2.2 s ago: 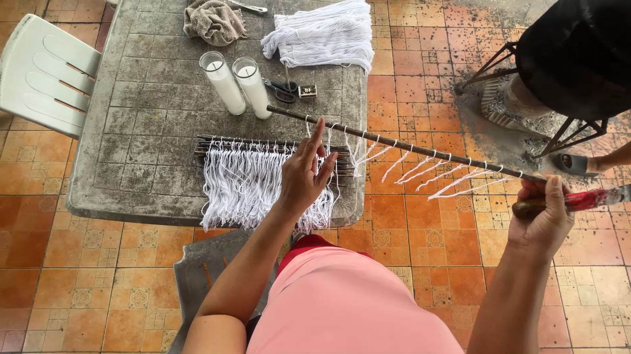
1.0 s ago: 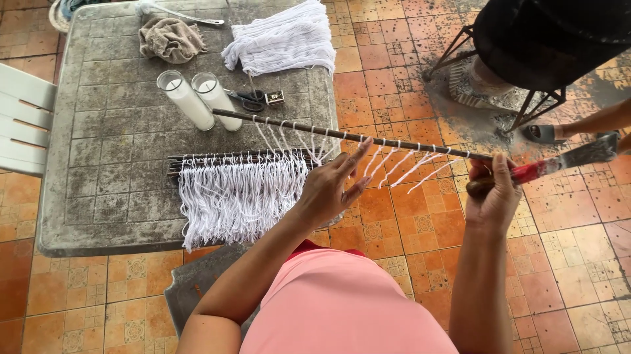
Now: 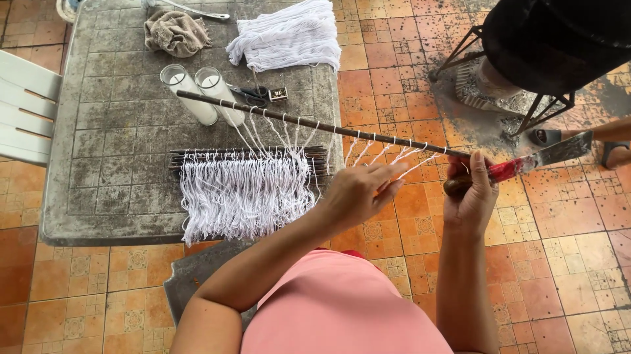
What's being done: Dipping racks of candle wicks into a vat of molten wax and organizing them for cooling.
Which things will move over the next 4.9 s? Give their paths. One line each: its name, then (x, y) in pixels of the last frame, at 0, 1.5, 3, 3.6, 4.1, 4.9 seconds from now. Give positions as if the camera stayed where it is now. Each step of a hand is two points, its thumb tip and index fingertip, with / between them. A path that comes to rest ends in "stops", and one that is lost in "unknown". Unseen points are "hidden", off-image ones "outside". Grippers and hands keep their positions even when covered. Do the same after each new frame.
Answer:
rod hung with white wicks: (327, 130) (570, 17) outside outside outside outside
red-handled metal scraper: (518, 167) outside outside outside outside outside
left hand: (398, 180)/(410, 165) (514, 60)/(504, 71) outside outside outside outside
right hand: (478, 153)/(474, 158) outside outside outside outside outside

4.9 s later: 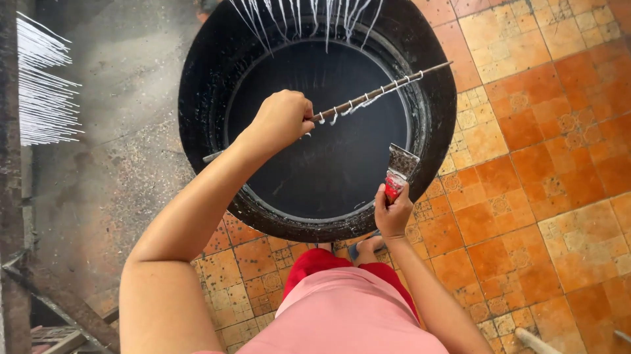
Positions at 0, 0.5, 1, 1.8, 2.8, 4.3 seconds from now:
rod hung with white wicks: (330, 113) (326, 123) (331, 123) (335, 125) (322, 119) (328, 116)
red-handled metal scraper: (397, 179) (395, 182) (393, 183) (396, 188) (387, 190) (389, 189)
left hand: (308, 124)/(307, 121) (310, 130)/(309, 127) (315, 131)/(313, 128) (319, 135)/(316, 133) (306, 129)/(305, 126) (312, 126)/(310, 123)

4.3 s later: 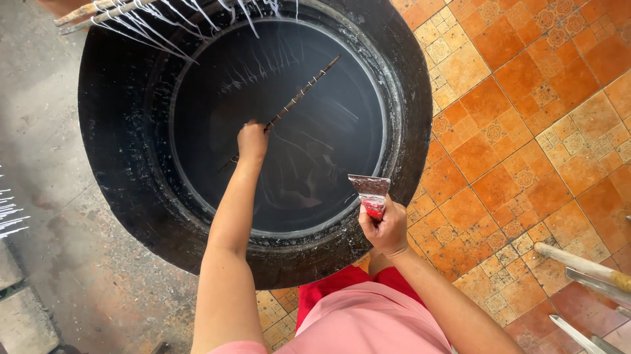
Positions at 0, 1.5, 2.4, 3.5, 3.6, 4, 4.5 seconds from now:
rod hung with white wicks: (282, 114) (237, 151) (228, 225) (250, 244) (249, 245) (255, 250) (268, 269)
red-handled metal scraper: (373, 202) (393, 88) (375, 144) (371, 135) (370, 135) (386, 132) (388, 139)
left hand: (268, 132)/(265, 129) (229, 163)/(223, 163) (207, 225)/(211, 255) (165, 311)/(160, 295) (175, 306)/(167, 296) (173, 318)/(161, 306) outside
right hand: (362, 206)/(371, 206) (371, 125)/(375, 110) (384, 168)/(380, 137) (393, 165)/(405, 143) (393, 165)/(408, 144) (406, 167)/(414, 139) (412, 172)/(424, 152)

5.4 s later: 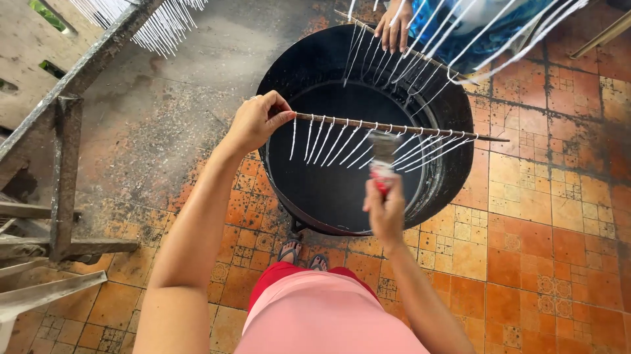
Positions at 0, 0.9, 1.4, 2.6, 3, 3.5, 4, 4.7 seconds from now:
rod hung with white wicks: (383, 128) (384, 136) (379, 133) (377, 86) outside outside outside outside
red-handled metal scraper: (382, 169) (372, 165) (411, 170) (496, 117) (362, 40) outside outside (116, 4)
left hand: (294, 114)/(287, 112) (290, 124)/(286, 123) (287, 123)/(283, 123) (264, 75)/(257, 76) outside outside unknown
right hand: (370, 182)/(372, 181) (362, 178)/(369, 177) (394, 181)/(400, 180) (504, 88)/(502, 91) unknown

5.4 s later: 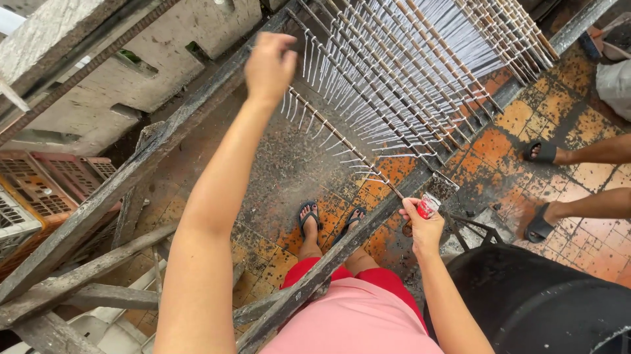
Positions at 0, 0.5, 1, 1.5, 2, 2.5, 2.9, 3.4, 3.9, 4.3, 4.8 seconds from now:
rod hung with white wicks: (327, 126) (327, 124) (327, 124) (327, 124) (327, 124) (327, 124) (327, 124) (327, 124) (327, 124) (327, 124) (313, 109)
red-handled metal scraper: (430, 204) (470, 202) (455, 189) (512, 180) outside outside (615, 278) outside (599, 239) (412, 177) (368, 151)
dark rod hung with white wicks: (363, 93) (360, 95) (364, 78) (376, 69) (361, 67) (353, 92) (354, 97) (357, 94) stops
single looped white wick: hidden hidden hidden (446, 153) (564, 215) (558, 252) (527, 240) (522, 229) (467, 234) (358, 199) (270, 170)
left hand: (285, 52)/(289, 44) (314, 69)/(329, 68) (331, 54)/(337, 49) (324, 42)/(330, 29) (323, 34)/(329, 25) (326, 71)/(334, 62) (327, 72)/(335, 66) (330, 69)/(337, 60) (396, 172)/(408, 150) (364, 212)/(361, 197) (274, 163)/(269, 161)
right hand: (406, 201)/(408, 199) (446, 193)/(445, 192) (436, 176)/(437, 173) (486, 153)/(488, 156) outside (620, 269)/(627, 281) (576, 254)/(589, 264) (582, 246)/(592, 247) (502, 235)/(511, 232) (366, 202)/(372, 188) (359, 167)/(370, 156)

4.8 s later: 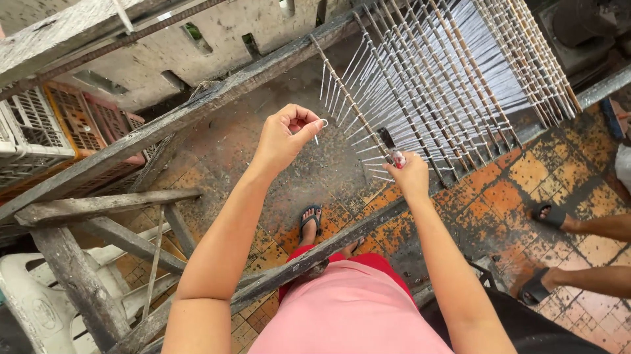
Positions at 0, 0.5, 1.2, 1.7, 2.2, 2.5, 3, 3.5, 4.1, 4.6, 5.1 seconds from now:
rod hung with white wicks: (355, 106) (351, 100) (331, 122) (333, 124) (336, 124) (342, 122) (365, 105) (378, 92) (385, 97) (391, 104) (391, 101)
red-handled metal scraper: (394, 154) (406, 159) (399, 177) (398, 178) (399, 179) (402, 178) (408, 163) (413, 150) (429, 157) (490, 213) (479, 216)
single looped white wick: (317, 133) (270, 93) (268, 87) (270, 73) (289, 107) (291, 91) (331, 76) hidden hidden hidden hidden
left hand: (323, 127)/(318, 125) (267, 70)/(267, 67) (264, 64)/(266, 61) (266, 68)/(268, 64) (283, 83)/(283, 82) (288, 85)/(287, 81) (332, 121)/(332, 118) (315, 146)/(316, 144) (345, 146)/(344, 143) (407, 135)/(399, 137) (410, 130)/(402, 132)
right hand: (383, 166)/(396, 160) (397, 169)/(407, 163) (395, 185)/(398, 186) (393, 186)/(397, 185) (391, 189)/(398, 184) (395, 189)/(403, 184) (400, 172)/(409, 170) (405, 157)/(413, 154) (413, 154)/(433, 146) (471, 211)/(478, 209) (461, 217)/(467, 214)

